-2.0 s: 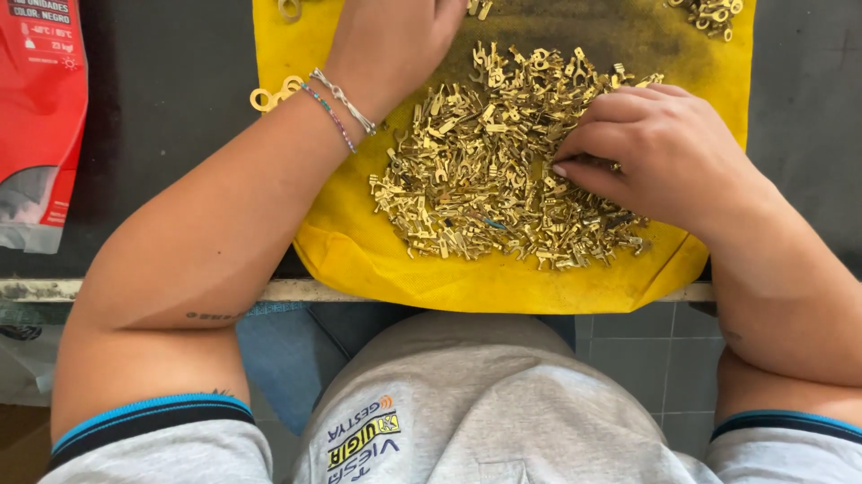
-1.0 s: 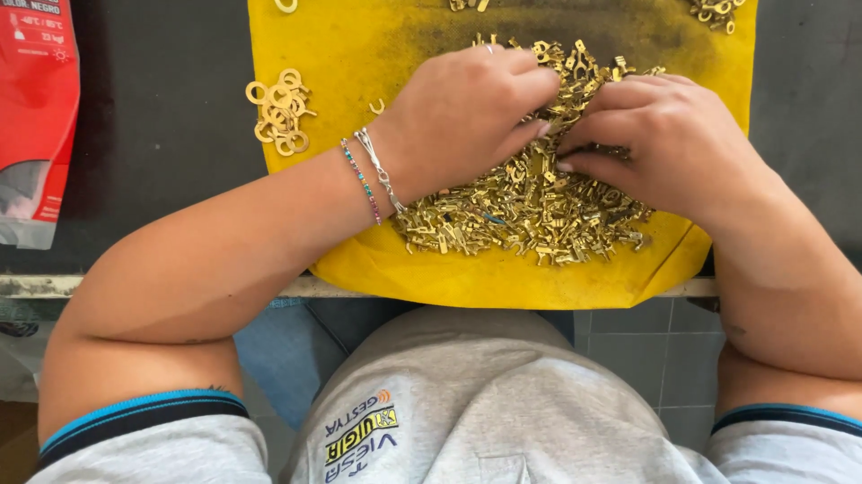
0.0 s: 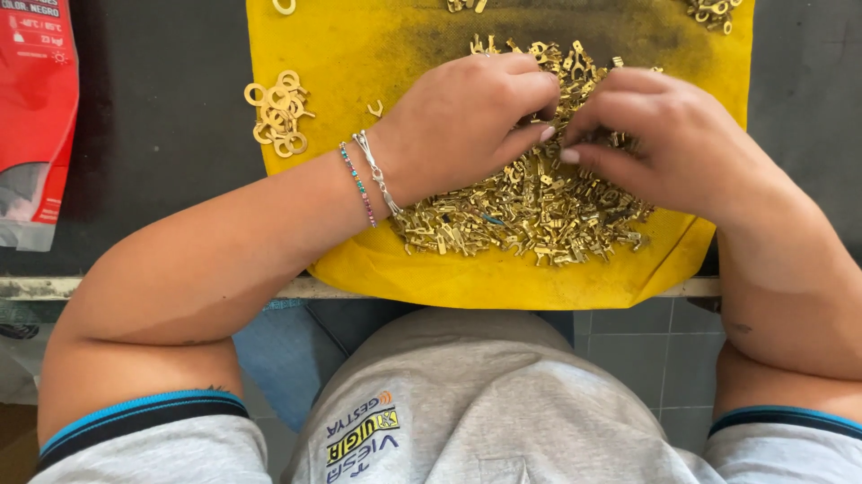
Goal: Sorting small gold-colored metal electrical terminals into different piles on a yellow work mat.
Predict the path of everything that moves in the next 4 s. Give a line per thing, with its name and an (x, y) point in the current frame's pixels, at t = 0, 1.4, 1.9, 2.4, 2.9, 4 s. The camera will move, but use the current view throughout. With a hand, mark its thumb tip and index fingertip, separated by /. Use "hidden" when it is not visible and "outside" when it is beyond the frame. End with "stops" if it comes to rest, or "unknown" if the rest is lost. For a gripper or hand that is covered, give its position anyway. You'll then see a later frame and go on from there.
small gold terminal: hidden hidden (589, 126) (579, 107) (582, 104) hidden
left hand: (548, 132)/(531, 118) outside/(473, 7) (579, 147)/(566, 145) (543, 119)/(535, 123) (549, 109)/(544, 117) (487, 22)/outside
right hand: (567, 157)/(572, 140) (604, 120)/(609, 103) (593, 127)/(605, 112) (579, 112)/(599, 109) (580, 111)/(601, 110) (621, 103)/(644, 84)

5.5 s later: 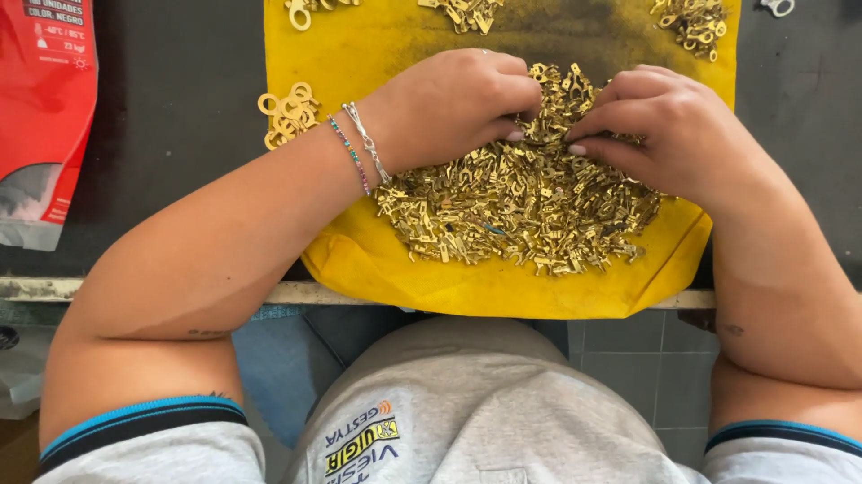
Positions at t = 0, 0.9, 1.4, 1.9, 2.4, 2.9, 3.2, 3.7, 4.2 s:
small gold terminal: (536, 142) (567, 138) (517, 32) hidden hidden hidden hidden hidden hidden
left hand: (519, 135)/(516, 120) (562, 152)/(534, 154) (510, 32)/(478, 65) (485, 117)/(474, 83) (456, 147)/(463, 133) (460, 116)/(473, 117) (466, 102)/(480, 111) (481, 58)/(482, 46) (491, 94)/(491, 68)
right hand: (575, 152)/(572, 135) (578, 146)/(580, 135) (571, 144)/(578, 126) (567, 172)/(564, 145) (568, 184)/(560, 145) stops

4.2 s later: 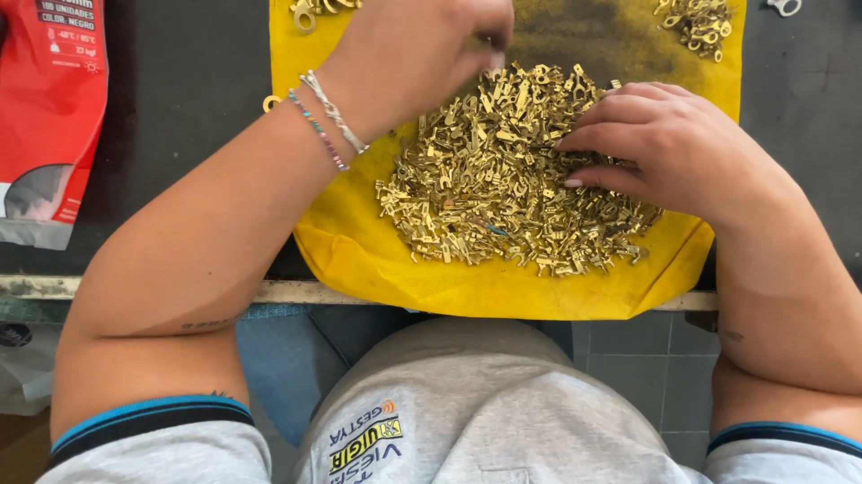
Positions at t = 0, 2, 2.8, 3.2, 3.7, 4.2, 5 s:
left hand: (494, 94)/(494, 68) (476, 95)/(458, 56) (450, 130)/(460, 100) (454, 120)/(460, 104) (478, 12)/(448, 11) (480, 42)/(475, 19) (451, 124)/(474, 103)

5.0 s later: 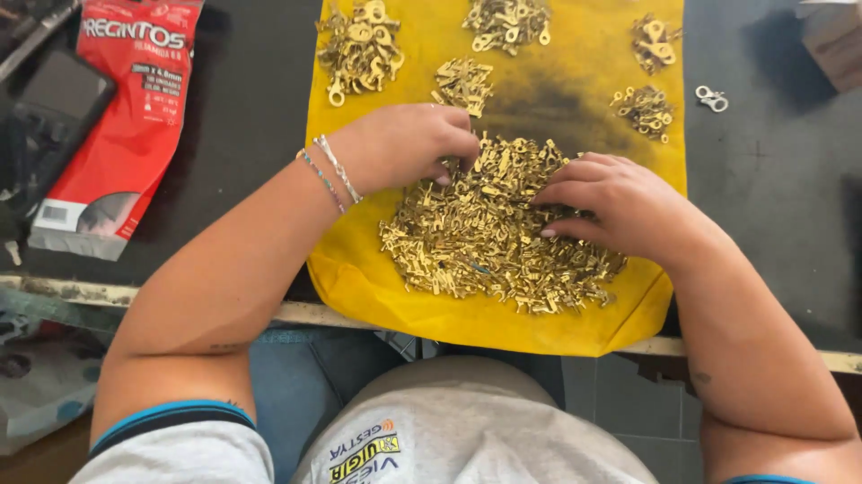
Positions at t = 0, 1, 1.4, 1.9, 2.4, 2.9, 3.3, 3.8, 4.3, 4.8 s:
left hand: (443, 186)/(462, 170) (452, 176)/(447, 171) (448, 177)/(446, 167) (448, 182)/(441, 175) (448, 173)/(444, 158) (438, 173)/(443, 168) (432, 162)/(443, 163) (433, 168)/(442, 161) (441, 177)/(438, 164) (442, 175)/(436, 163)
right hand: (542, 238)/(539, 204) (479, 161)/(478, 149) (480, 165)/(479, 150) (481, 162)/(483, 153) (499, 131)/(496, 104) (502, 122)/(499, 104) (491, 135)/(488, 126) (459, 169)/(463, 159) (464, 174)/(465, 161) (475, 147)/(482, 134)

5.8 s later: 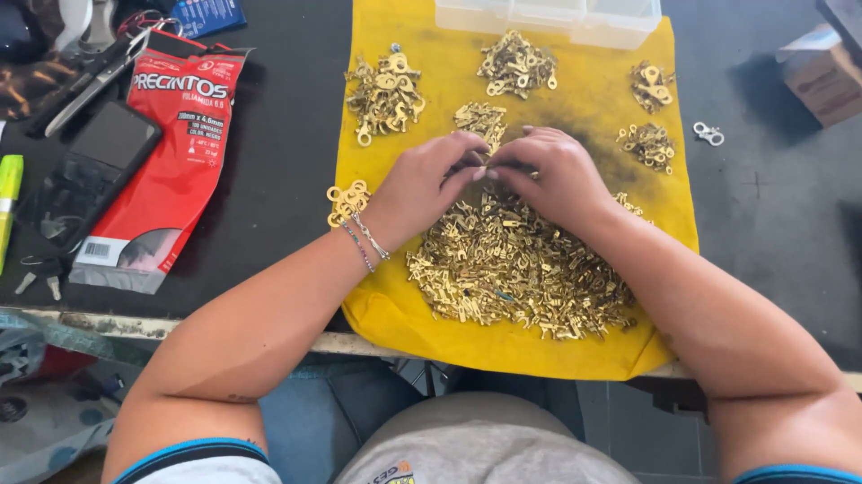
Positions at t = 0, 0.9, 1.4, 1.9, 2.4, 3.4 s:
left hand: (480, 172)/(484, 150) (470, 236)/(495, 187) (471, 209)/(493, 175) (459, 217)/(485, 198) (461, 198)/(481, 172) (462, 168)/(468, 142)
right hand: (492, 174)/(493, 159) (525, 220)/(517, 202) (522, 235)/(522, 221) (521, 172)/(517, 147) (519, 160)/(507, 155) (488, 208)/(473, 185)

